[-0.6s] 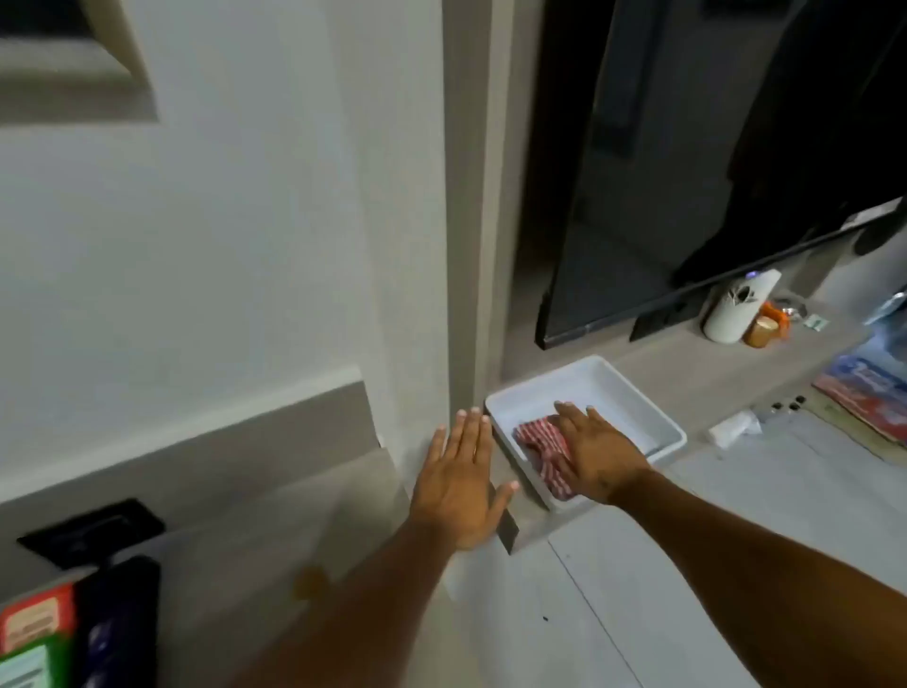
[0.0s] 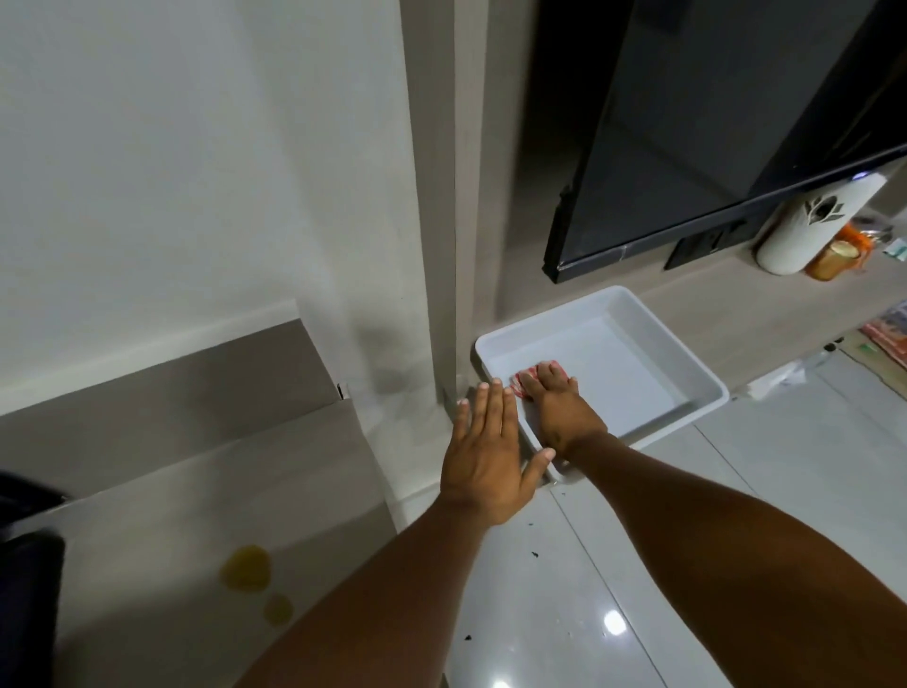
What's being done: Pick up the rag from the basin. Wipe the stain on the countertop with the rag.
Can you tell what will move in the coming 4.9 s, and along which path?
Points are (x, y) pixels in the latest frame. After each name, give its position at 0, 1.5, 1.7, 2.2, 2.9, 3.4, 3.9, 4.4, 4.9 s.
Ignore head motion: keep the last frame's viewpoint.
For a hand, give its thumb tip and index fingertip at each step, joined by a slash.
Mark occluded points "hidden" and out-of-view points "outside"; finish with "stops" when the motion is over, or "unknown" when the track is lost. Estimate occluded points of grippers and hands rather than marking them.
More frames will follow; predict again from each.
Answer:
red and white checkered rag: (536, 386) (326, 633) (302, 667) (246, 522) (168, 630) outside outside (275, 662) outside
left hand: (551, 443)/(506, 385) outside outside outside outside outside outside outside outside
right hand: (521, 420)/(523, 369) (327, 671)/(343, 609) outside/(318, 638) (262, 556)/(257, 521) (178, 660)/(172, 610) outside/(70, 664) outside/(137, 670) outside/(276, 642) outside

